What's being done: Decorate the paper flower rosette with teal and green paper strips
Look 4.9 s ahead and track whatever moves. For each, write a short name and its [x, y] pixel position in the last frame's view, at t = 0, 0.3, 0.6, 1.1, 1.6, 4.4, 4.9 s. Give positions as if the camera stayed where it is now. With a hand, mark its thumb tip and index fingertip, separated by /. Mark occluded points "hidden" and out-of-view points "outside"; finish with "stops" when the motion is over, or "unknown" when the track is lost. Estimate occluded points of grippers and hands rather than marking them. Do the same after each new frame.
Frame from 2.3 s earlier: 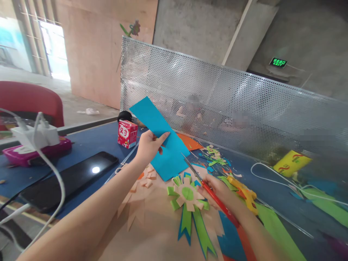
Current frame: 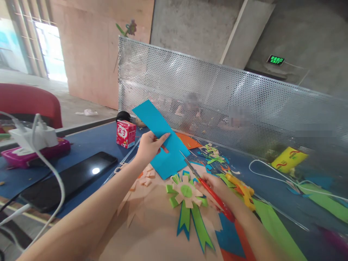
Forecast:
teal paper strip: [164, 133] [165, 133] [165, 134] [165, 133] [166, 134] [169, 135] [172, 136]
left hand: [170, 134]/[165, 140] [170, 135]/[166, 141] [171, 136]/[167, 141] [172, 136]/[167, 142] [173, 137]/[168, 144] [173, 138]/[167, 144] [179, 147]/[176, 155]

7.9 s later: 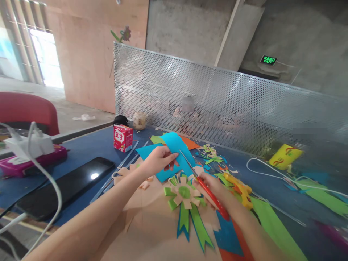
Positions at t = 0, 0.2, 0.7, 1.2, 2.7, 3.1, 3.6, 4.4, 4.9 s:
left hand: [179, 154]/[177, 165] [179, 154]/[177, 165] [179, 151]/[175, 161] [177, 149]/[172, 157] [181, 153]/[175, 160] [182, 154]/[177, 162] [178, 149]/[172, 155] [181, 152]/[175, 157] [181, 151]/[175, 157]

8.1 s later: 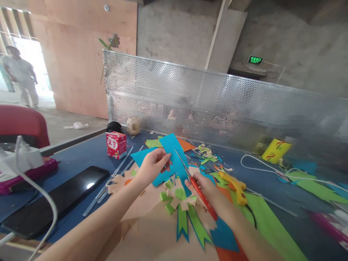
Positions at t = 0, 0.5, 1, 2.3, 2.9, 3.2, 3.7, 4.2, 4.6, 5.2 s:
red-handled scissors: [194, 182] [193, 182] [192, 183] [193, 184] [193, 183] [192, 184] [192, 183] [200, 175] [206, 169] [194, 176]
teal paper strip: [176, 155] [178, 156] [176, 156] [179, 161] [179, 162] [179, 166] [179, 169] [179, 173] [171, 168] [175, 165]
teal paper strip: hidden hidden hidden hidden hidden hidden [187, 161] [188, 162] [192, 175] hidden
left hand: [172, 153]/[167, 161] [174, 155]/[169, 162] [171, 154]/[165, 161] [174, 159]/[169, 167] [171, 155]/[167, 164] [172, 155]/[166, 164] [174, 158]/[168, 167] [171, 156]/[165, 164] [163, 146]/[159, 149] [169, 148]/[164, 149]

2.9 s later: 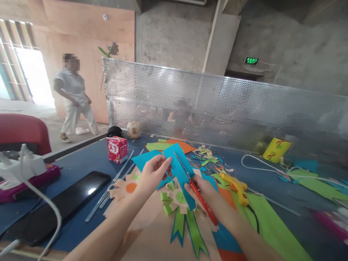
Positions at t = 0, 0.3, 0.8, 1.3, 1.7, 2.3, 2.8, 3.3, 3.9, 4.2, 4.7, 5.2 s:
red-handled scissors: [193, 186] [193, 186] [193, 185] [201, 177] [206, 171] [194, 178] [198, 177] [197, 177] [204, 173] [196, 177] [195, 180] [200, 173]
teal paper strip: [179, 165] [179, 168] [179, 172] [179, 176] [172, 171] [175, 168] [181, 170] [173, 159] [180, 179] [178, 175] [184, 192] [177, 165]
teal paper strip: hidden hidden [187, 163] [188, 164] [192, 177] hidden hidden hidden hidden hidden hidden hidden
left hand: [171, 158]/[168, 167] [172, 158]/[166, 167] [174, 161]/[168, 170] [171, 159]/[165, 167] [162, 149]/[159, 153] [169, 151]/[164, 153] [175, 158]/[175, 154] [176, 163]/[166, 144] [178, 180]/[179, 149] [178, 183]/[182, 152] [177, 184]/[178, 151] [161, 152]/[157, 145]

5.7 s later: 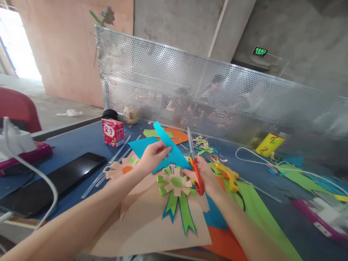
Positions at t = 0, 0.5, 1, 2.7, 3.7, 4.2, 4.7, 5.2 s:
red-handled scissors: [195, 162] [194, 162] [193, 170] hidden hidden hidden hidden [189, 174]
teal paper strip: [170, 144] [169, 142] [153, 129] [161, 136] [162, 137] [166, 141] [163, 140] [161, 138]
left hand: [173, 150]/[169, 156] [171, 146]/[168, 149] [161, 136]/[155, 139] [163, 141]/[159, 144] [166, 142]/[161, 146] [168, 146]/[164, 149] [164, 139]/[160, 143] [166, 142]/[161, 146]
right hand: [183, 170]/[189, 165] [181, 168]/[189, 167] [183, 175]/[190, 173] unknown

